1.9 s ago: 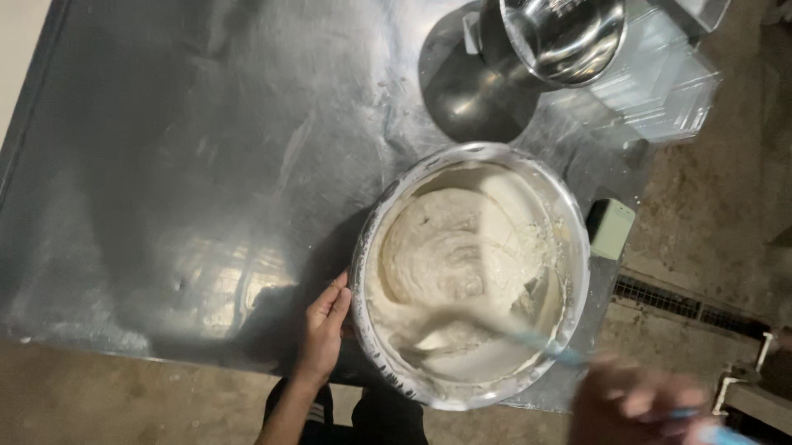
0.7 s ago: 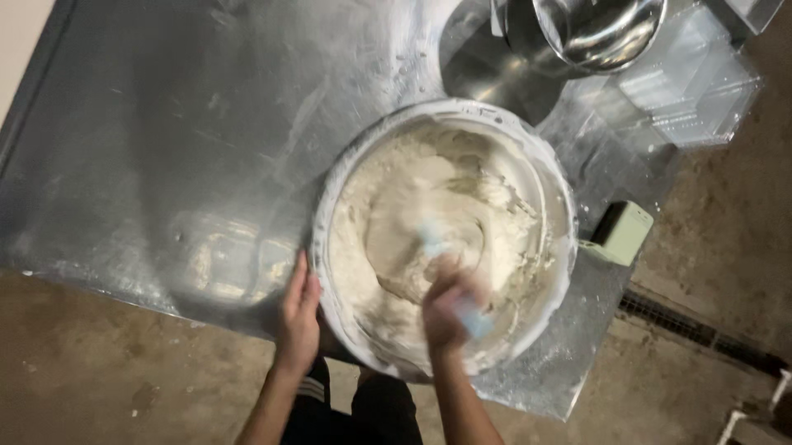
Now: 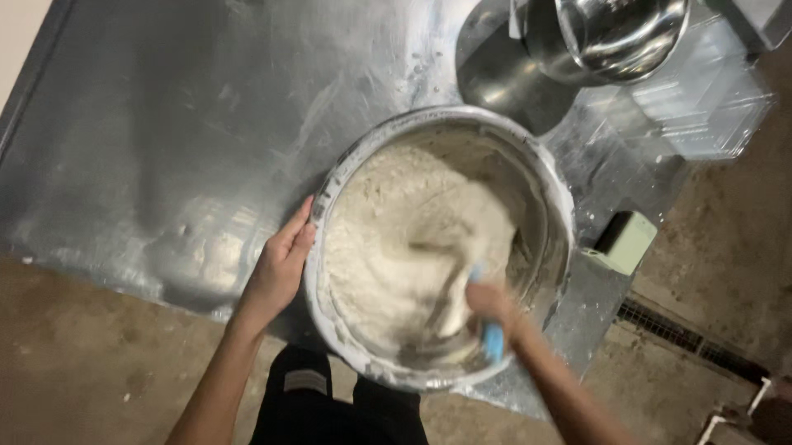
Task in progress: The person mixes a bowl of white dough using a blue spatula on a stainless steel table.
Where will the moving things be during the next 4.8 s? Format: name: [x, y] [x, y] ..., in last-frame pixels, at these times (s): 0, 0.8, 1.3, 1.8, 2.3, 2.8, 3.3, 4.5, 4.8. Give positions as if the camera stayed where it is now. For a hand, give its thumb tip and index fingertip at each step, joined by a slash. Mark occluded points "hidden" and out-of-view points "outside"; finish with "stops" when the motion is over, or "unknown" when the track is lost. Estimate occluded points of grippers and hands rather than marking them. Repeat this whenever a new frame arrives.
blue spatula: [480, 290] [450, 336] [594, 261] [549, 289] [435, 283] [564, 263] [443, 330] [622, 232] [589, 378]
large metal bowl of white dough: [439, 248] [439, 249] [439, 249] [441, 293] [440, 251] [434, 266] [431, 263] [430, 253] [432, 262]
left hand: [313, 224]/[313, 197] [316, 221]/[317, 192] [300, 276]/[301, 251] [310, 338]/[302, 306] [324, 188]/[325, 161] [301, 297]/[301, 271] [304, 215]/[306, 191] [296, 282]/[299, 254] [299, 285]/[301, 254]
right hand: [536, 277]/[517, 275] [465, 363]/[448, 347] [706, 314]/[669, 311] [619, 368]/[586, 335] [518, 301]/[484, 313] [637, 334]/[600, 302] [446, 324]/[456, 338] [732, 263]/[673, 263] [717, 397]/[662, 396]

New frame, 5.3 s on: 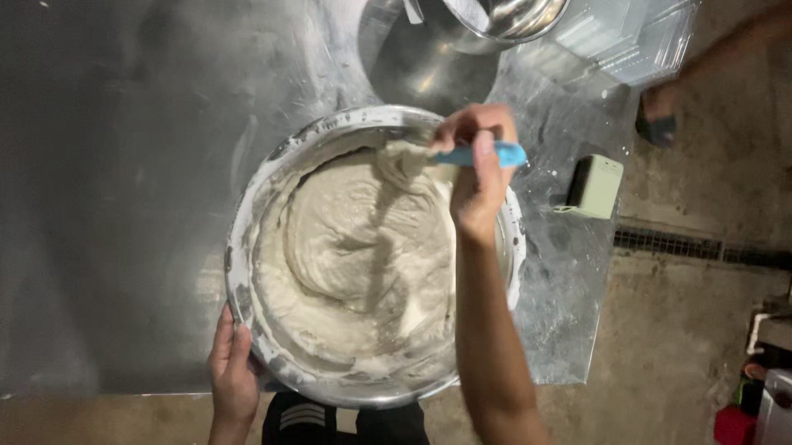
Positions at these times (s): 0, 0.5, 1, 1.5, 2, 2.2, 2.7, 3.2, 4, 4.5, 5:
blue spatula: [448, 157] [540, 184] [470, 208] [272, 345] [289, 236] [331, 372] [388, 123] [495, 320] [393, 286] [533, 241] [470, 239]
large metal bowl of white dough: [374, 257] [385, 251] [361, 253] [368, 255] [404, 230] [379, 254] [405, 233] [399, 240] [396, 222] [358, 229] [331, 250]
left hand: [242, 329]/[244, 299] [241, 318]/[237, 292] [220, 322]/[220, 291] [221, 322]/[217, 293] [262, 321]/[253, 294] [230, 311]/[218, 276] [296, 351]/[294, 325] [245, 313]/[247, 283] [321, 356]/[312, 326] [209, 320]/[200, 290] [152, 298]/[152, 271]
right hand: [496, 161]/[480, 146] [600, 180]/[562, 176] [532, 231]/[510, 217] [274, 349]/[277, 330] [297, 221]/[295, 230] [320, 377]/[327, 373] [428, 94]/[406, 93] [499, 334]/[487, 324] [494, 265]/[447, 263] [634, 261]/[583, 260] [557, 299]/[521, 269]

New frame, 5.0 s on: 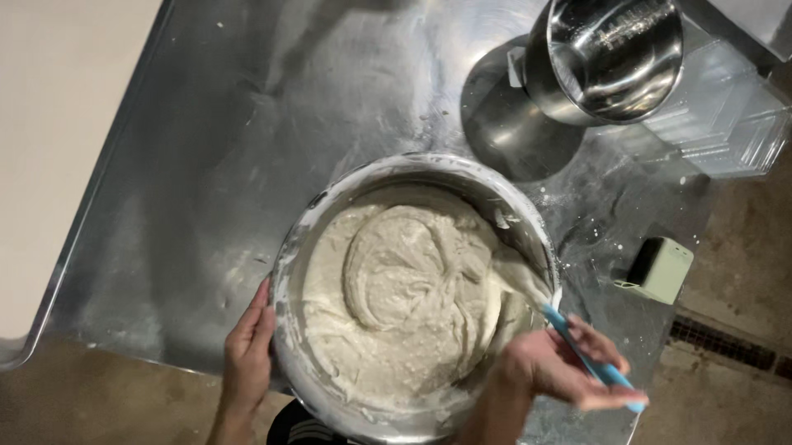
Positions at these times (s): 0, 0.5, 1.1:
blue spatula: [557, 321] [397, 295] [414, 260]
left hand: [266, 308]/[267, 285] [277, 300]/[274, 277] [278, 297]/[276, 275]
right hand: [649, 406]/[609, 364] [476, 288]/[438, 311] [490, 283]/[442, 281]

